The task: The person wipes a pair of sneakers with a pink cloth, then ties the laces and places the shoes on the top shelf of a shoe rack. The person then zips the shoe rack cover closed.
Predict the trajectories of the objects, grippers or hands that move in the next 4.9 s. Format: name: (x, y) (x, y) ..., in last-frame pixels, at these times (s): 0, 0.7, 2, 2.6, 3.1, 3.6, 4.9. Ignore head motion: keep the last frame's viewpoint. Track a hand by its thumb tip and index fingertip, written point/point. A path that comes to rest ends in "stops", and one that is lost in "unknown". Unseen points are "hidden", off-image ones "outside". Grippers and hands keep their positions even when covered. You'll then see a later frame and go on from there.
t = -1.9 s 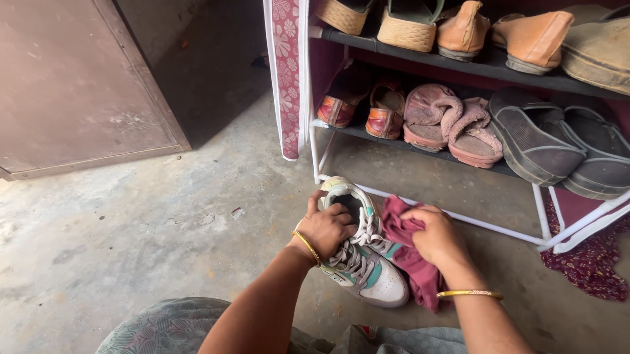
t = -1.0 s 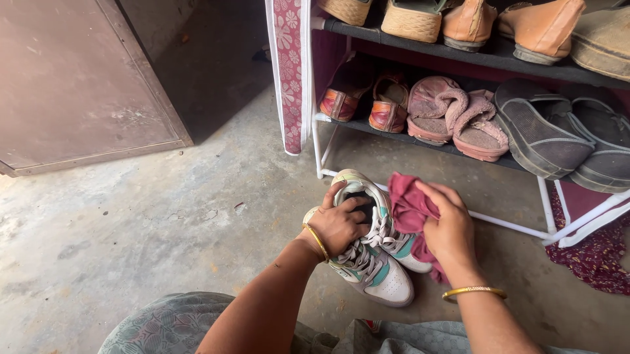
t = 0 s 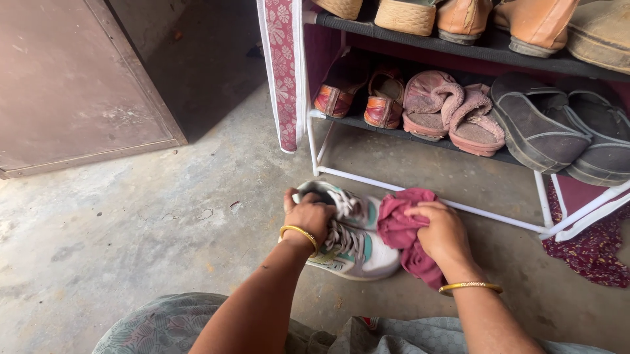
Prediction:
white and teal sneaker: (349, 254) (334, 254) (343, 251) (346, 250) (352, 235) (342, 232) (334, 225)
white and teal sneaker: (345, 206) (324, 203) (318, 203) (321, 202) (310, 244) (300, 245) (299, 254)
pink cloth: (408, 233) (395, 243) (394, 243) (403, 246) (405, 242) (392, 254) (386, 249)
left hand: (321, 219)/(334, 221) (321, 228)/(312, 220) (355, 237)/(333, 198) (346, 249)/(357, 202) (330, 213)/(324, 209) (334, 216)/(315, 204) (316, 219)/(285, 192)
right hand: (425, 228)/(407, 213) (377, 245)/(374, 223) (397, 227)/(391, 207) (398, 215)/(407, 194) (403, 212)/(411, 190) (391, 238)/(370, 224) (392, 223)/(382, 192)

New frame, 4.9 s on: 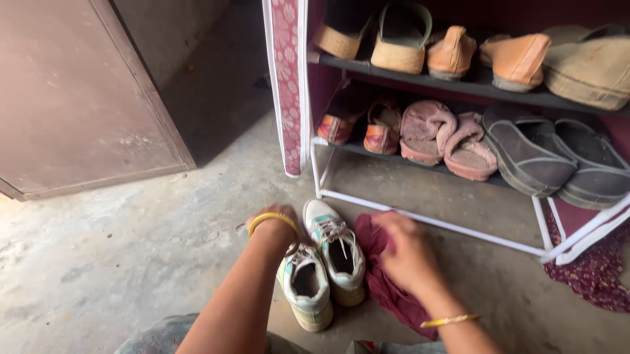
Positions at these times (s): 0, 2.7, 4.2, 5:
white and teal sneaker: (336, 250) outside hidden hidden
left hand: (319, 244)/(289, 218) outside unknown
right hand: (391, 247)/(381, 218) outside unknown

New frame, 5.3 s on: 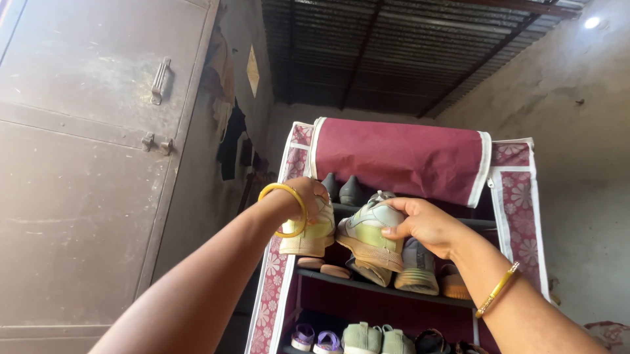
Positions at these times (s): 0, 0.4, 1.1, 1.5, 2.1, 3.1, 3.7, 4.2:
white and teal sneaker: (374, 234) (352, 221) (324, 228) (321, 233) (327, 231) (333, 231) (335, 243) (335, 243)
white and teal sneaker: (309, 225) (306, 223) (289, 222) (286, 221) (295, 224) stops
pink floral shoe rack cover with zippered flap: (398, 160) (398, 160) (398, 160) (398, 160) (398, 160) (398, 160) (398, 160) (381, 161)
left hand: (311, 224)/(326, 205) (320, 217)/(331, 204) (316, 228)/(313, 206) (327, 246)/(315, 215) (337, 243)/(310, 214) (342, 239)/(333, 211) (349, 215)/(347, 185) (350, 177)/(352, 144)
right hand: (383, 233)/(371, 213) (352, 219)/(346, 202) (327, 230)/(328, 209) (369, 249)/(398, 219) (391, 254)/(399, 221) (353, 240)/(350, 228) (406, 214)/(401, 205) (445, 188)/(448, 167)

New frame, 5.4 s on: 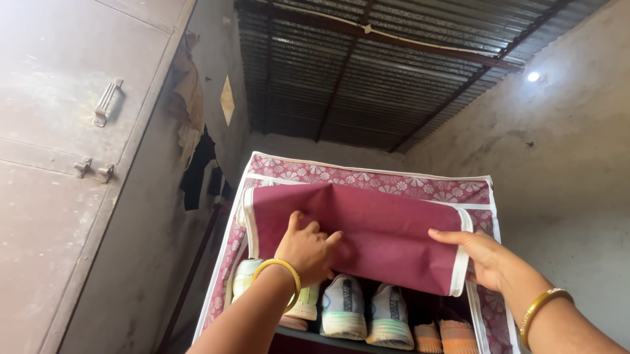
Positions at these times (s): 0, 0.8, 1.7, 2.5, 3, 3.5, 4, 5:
pink floral shoe rack cover with zippered flap: (356, 234) (351, 252) (340, 276) (326, 318) (322, 314) (349, 300) (362, 292) (343, 307)
left hand: (328, 266)/(335, 232) (311, 244)/(319, 225) (319, 318)/(303, 257) outside unknown
right hand: (431, 235)/(437, 239) (439, 215)/(421, 239) (398, 310)/(394, 295) outside outside outside (445, 350)/(447, 345) (422, 324)/(452, 302)

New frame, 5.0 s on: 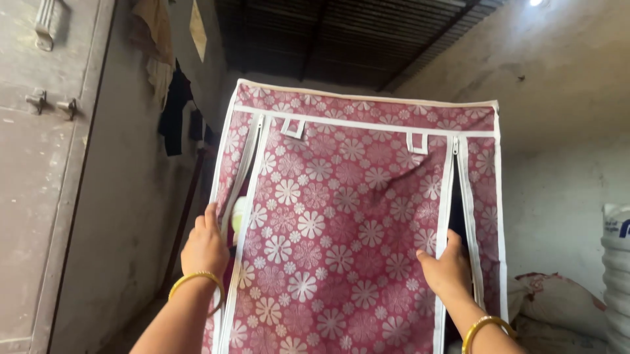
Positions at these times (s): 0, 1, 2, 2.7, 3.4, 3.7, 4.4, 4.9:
pink floral shoe rack cover with zippered flap: (345, 241) (346, 236) (328, 226) (337, 227) (326, 218) (329, 218) (330, 227) (331, 215)
left hand: (217, 237)/(214, 206) (240, 219)/(219, 202) (221, 220)/(214, 221) (236, 222)/(228, 213) (397, 183)/(401, 143) (432, 183)/(438, 142) (421, 164)/(429, 140) (417, 173)/(434, 146)
right hand: (420, 253)/(448, 232) (429, 242)/(449, 224) (441, 247)/(465, 236) (444, 248)/(446, 250) (438, 203)/(437, 172) (431, 191)/(434, 170) (436, 180)/(438, 148) (448, 184)/(443, 157)

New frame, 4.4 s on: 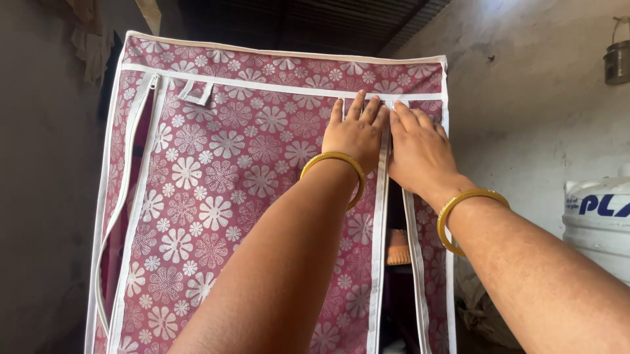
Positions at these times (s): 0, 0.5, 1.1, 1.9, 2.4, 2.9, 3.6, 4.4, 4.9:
pink floral shoe rack cover with zippered flap: (256, 216) (253, 200) (259, 197) (263, 200) (263, 206) (262, 215) (253, 220) (254, 218) (256, 225)
left hand: (375, 132)/(385, 102) (369, 143)/(390, 107) (376, 160)/(390, 122) (394, 194)/(392, 145) (397, 203)/(393, 152) (388, 218)/(375, 202) (394, 244)/(370, 227) (390, 245)/(380, 228) (392, 248)/(378, 233)
right hand: (394, 152)/(396, 111) (406, 155)/(400, 121) (395, 175)/(396, 139) (400, 203)/(400, 169) (405, 209)/(403, 176) (403, 218)/(403, 191) (393, 225)/(418, 194) (385, 221)/(396, 204) (368, 198)/(399, 192)

